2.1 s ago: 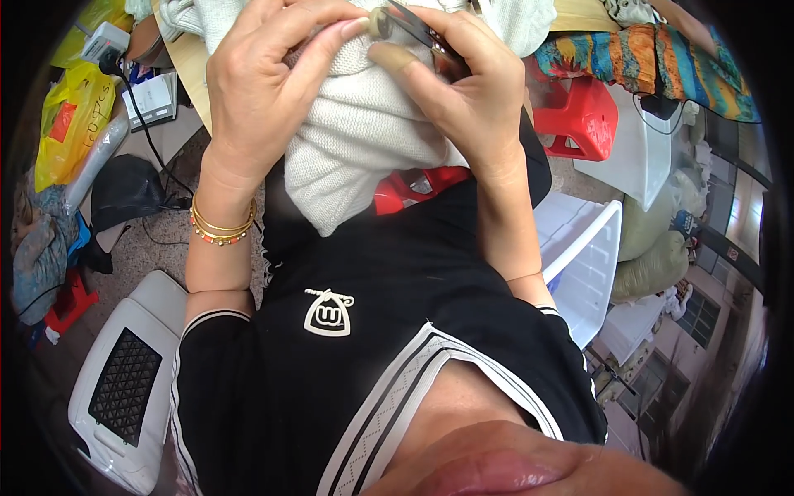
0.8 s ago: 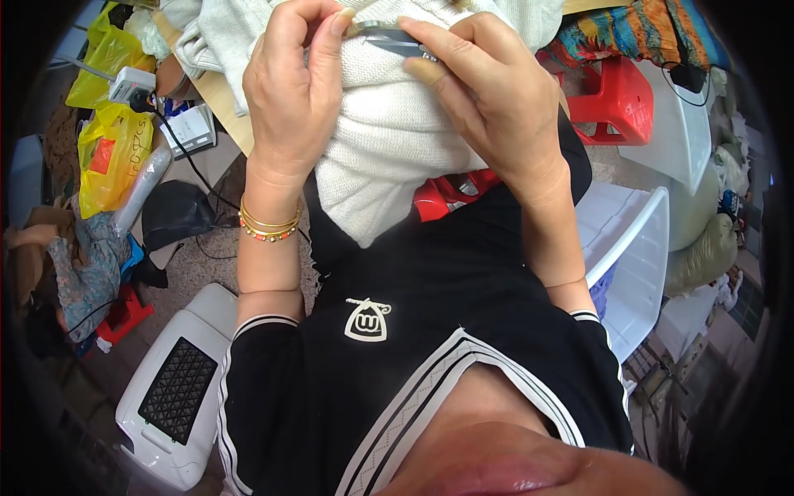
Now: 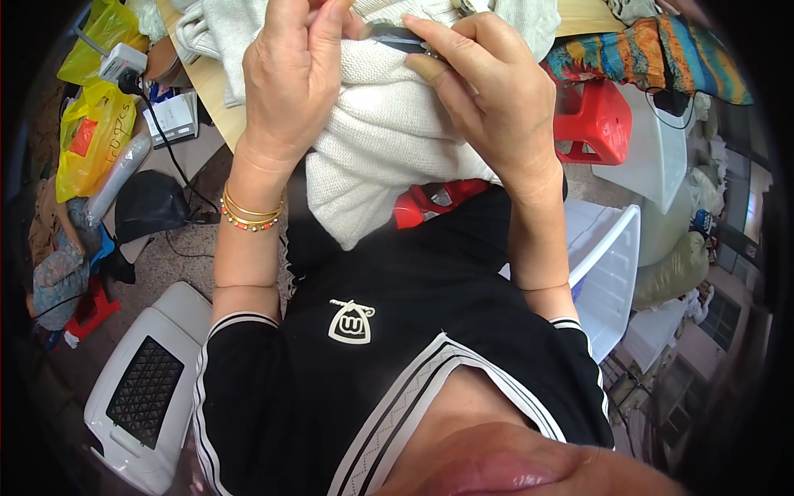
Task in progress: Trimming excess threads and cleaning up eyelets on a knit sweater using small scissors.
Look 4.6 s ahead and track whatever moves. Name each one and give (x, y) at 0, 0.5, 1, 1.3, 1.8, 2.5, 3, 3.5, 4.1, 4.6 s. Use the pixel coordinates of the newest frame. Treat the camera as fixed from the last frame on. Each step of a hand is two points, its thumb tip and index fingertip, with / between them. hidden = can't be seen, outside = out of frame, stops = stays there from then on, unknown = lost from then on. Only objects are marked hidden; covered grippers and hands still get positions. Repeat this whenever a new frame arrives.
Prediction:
cream knit sweater with buttons: (378, 112) (363, 110) (361, 111) (440, 103) (435, 120) (414, 117) (415, 121) (413, 121) (408, 123) (394, 116)
small black thread snips: (416, 46) (451, 46) (488, 80) (593, 102) (538, 92) (471, 67) (461, 63) (464, 62) (458, 61) (497, 63)
left hand: (333, 8)/outside (257, 74)/(268, 33) (247, 22)/outside outside (364, 43)/(404, 8) (385, 36)/(402, 23) (381, 37)/(395, 25) (389, 39)/(400, 25) (393, 40)/(403, 26) (303, 47)/(333, 30)
right hand: (415, 63)/(406, 20) (419, 57)/(433, 5) (428, 83)/(444, 48) (548, 69)/(551, 63) (511, 86)/(539, 54) (466, 85)/(481, 40) (465, 82)/(471, 37) (461, 85)/(468, 38) (455, 80)/(457, 39) (472, 68)/(501, 29)

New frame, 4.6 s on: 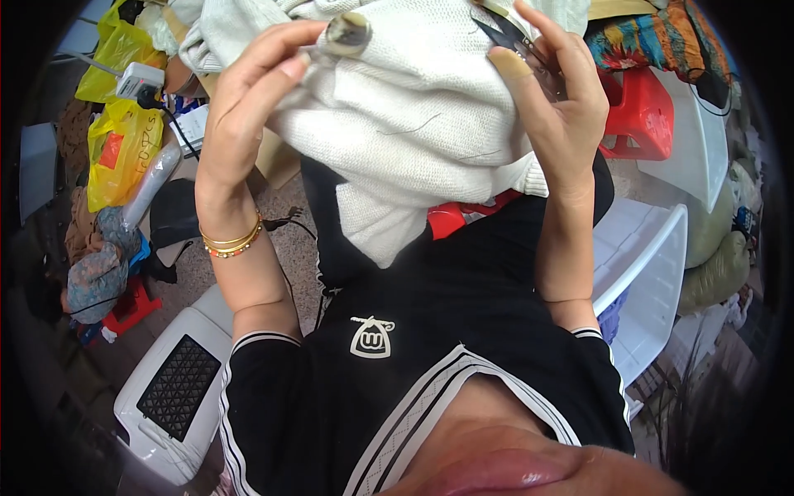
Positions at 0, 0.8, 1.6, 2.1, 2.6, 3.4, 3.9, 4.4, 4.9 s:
cream knit sweater with buttons: (409, 118) (449, 130) (435, 133) (441, 139) (441, 142) (443, 137) (441, 135) (442, 141) (471, 123)
small black thread snips: (521, 47) (526, 72) (537, 81) (509, 77) (502, 74) (501, 75) (502, 74) (505, 78) (630, 82)
left hand: (297, 53)/(331, 30) (420, 32)/(434, 20) (423, 55)/(435, 21) (428, 64)/(436, 29) (421, 67)/(434, 27) (424, 62)/(442, 29) (426, 62)/(444, 28) (427, 67)/(443, 32) (440, 74)/(461, 64)
right hand: (493, 56)/(518, 8) (493, 78)/(523, 23) (502, 92)/(524, 38) (498, 100)/(508, 46) (497, 98)/(507, 45) (497, 99)/(508, 45) (499, 97)/(507, 48) (498, 93)/(510, 51) (568, 54)/(561, 38)

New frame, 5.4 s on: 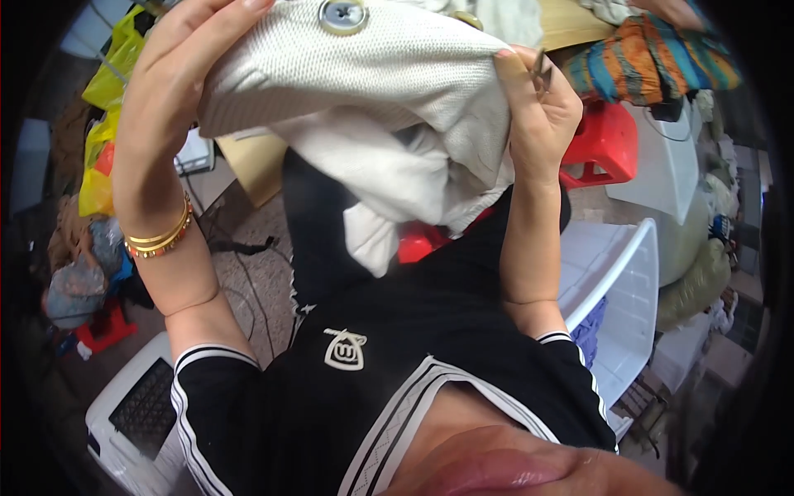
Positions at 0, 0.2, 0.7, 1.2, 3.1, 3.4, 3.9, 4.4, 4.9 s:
cream knit sweater with buttons: (391, 99) (363, 141) (342, 154) (340, 142) (338, 143) (341, 145) (355, 143) (334, 167) (358, 146)
small black thread snips: (540, 72) (436, 97) (375, 121) (383, 107) (371, 91) (380, 86) (415, 93) (304, 150) (361, 98)
left hand: (256, 3)/(294, 1) (274, 114)/(288, 93) (296, 137)/(296, 111) (292, 108)/(297, 99) (229, 114)/(264, 100) (267, 163)/(281, 141) (293, 168)/(283, 145) (294, 167)/(278, 147) (301, 158)/(292, 139)
right hand: (497, 59)/(496, 49) (432, 97)/(429, 79) (363, 126)/(338, 81) (355, 124)/(344, 86) (360, 108)/(370, 79) (374, 102)/(374, 73) (413, 111)/(415, 78) (318, 156)/(295, 123) (350, 125)/(327, 119)

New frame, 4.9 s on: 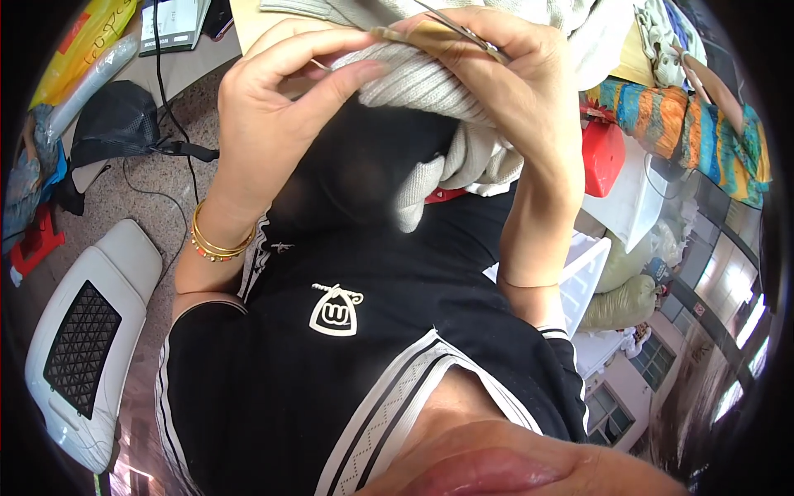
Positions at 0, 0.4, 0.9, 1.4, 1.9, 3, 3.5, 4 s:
cream knit sweater with buttons: (447, 87) (452, 88) (437, 95) (423, 86) (405, 83) (406, 79) (421, 89) (443, 74)
small black thread snips: (474, 38) (466, 38) (435, 62) (413, 44) (404, 46) (462, 124) (471, 172) (481, 213)
left hand: (363, 70)/(364, 41) (364, 63)/(371, 39) (352, 43)/(353, 35) (327, 38)/(329, 36) (335, 46)/(330, 39) (253, 19)/outside outside unknown
right hand: (440, 58)/(417, 38) (433, 59)/(404, 27) (444, 89)/(448, 38) (425, 67)/(438, 31) (421, 78)/(441, 59) (441, 138)/(477, 101) (464, 162)/(482, 152) (499, 204)/(507, 198)

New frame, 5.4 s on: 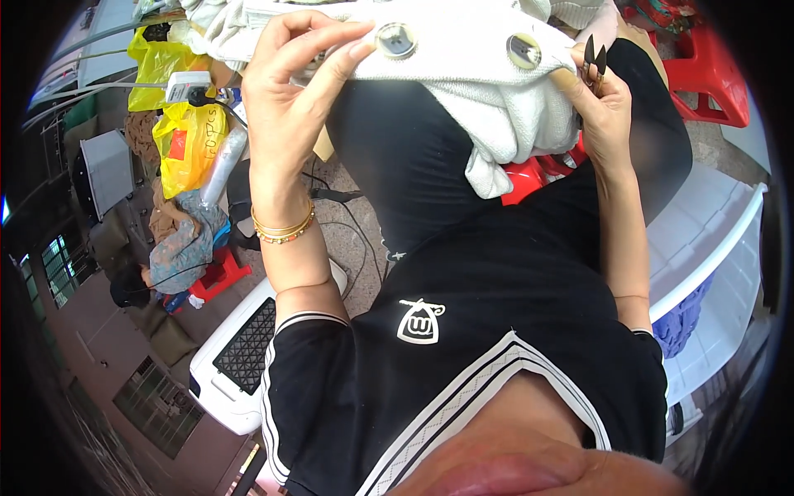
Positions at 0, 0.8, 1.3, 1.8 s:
cream knit sweater with buttons: (471, 62) (460, 62) (465, 97) (497, 120)
small black thread snips: (593, 67) (579, 57) (579, 194) hidden
left hand: (365, 53)/(365, 25) (274, 52)/(273, 17) (305, 95)/(301, 95) (419, 103)/outside
right hand: (555, 76)/(548, 54) (546, 72)/(545, 51) (588, 149)/(598, 154) (617, 119)/(648, 107)

